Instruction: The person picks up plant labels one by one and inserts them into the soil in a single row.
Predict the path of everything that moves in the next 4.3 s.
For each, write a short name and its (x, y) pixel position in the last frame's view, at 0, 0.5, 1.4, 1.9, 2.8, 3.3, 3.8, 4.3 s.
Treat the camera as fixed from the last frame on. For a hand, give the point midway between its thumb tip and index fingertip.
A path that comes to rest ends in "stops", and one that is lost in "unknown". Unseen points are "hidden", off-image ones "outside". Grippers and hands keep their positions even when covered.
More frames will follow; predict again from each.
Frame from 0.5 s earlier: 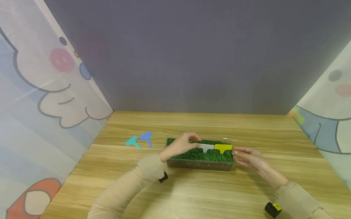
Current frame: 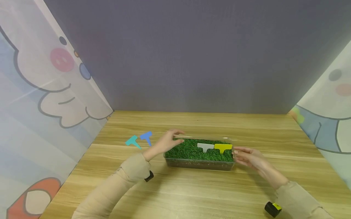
left hand: (185, 138) (164, 134) (149, 135) (148, 135) (144, 137) stops

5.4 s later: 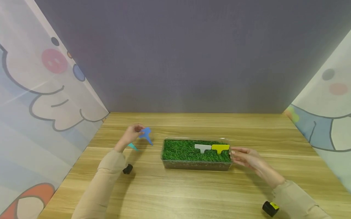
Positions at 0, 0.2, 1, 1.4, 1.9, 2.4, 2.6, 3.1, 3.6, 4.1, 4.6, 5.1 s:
blue T-shaped plant label: (146, 134) (147, 133) (150, 128) (153, 127) (159, 125) (166, 126) (170, 128) (178, 132) (184, 136) (187, 140) (187, 141) (187, 143)
left hand: (142, 132) (143, 132) (146, 127) (149, 125) (156, 123) (164, 124) (168, 127) (177, 131) (184, 135) (187, 138) (188, 140) (188, 142)

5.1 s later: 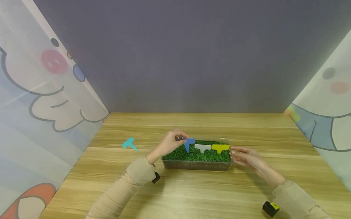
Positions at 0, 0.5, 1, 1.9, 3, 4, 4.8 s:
left hand: (188, 142) (188, 144) (188, 146) (188, 147) (175, 143) (146, 141) (130, 141)

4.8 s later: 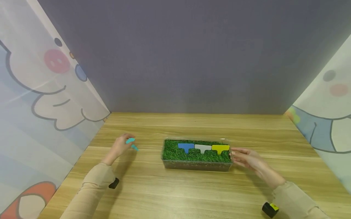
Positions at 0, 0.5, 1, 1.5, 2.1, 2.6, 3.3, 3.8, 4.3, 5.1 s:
teal T-shaped plant label: (131, 142) (131, 142) (131, 142) (131, 142) (131, 141) (132, 141) (132, 140) (133, 137) (136, 139) (142, 136)
left hand: (131, 141) (127, 142) (128, 144) (128, 144) (128, 145) (129, 149) (128, 146) (128, 139) (131, 136) (138, 133)

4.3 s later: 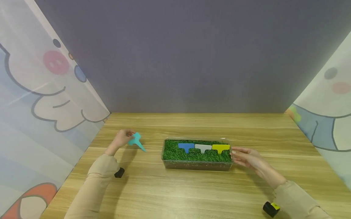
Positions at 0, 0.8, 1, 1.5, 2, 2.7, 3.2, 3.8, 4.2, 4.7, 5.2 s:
teal T-shaped plant label: (136, 140) (141, 137) (143, 135) (148, 131) (154, 131) (166, 137) (168, 141) (170, 143) (170, 144) stops
left hand: (131, 137) (138, 133) (140, 131) (145, 127) (152, 127) (165, 134) (168, 138) (170, 141) (171, 143) (172, 145) (172, 147)

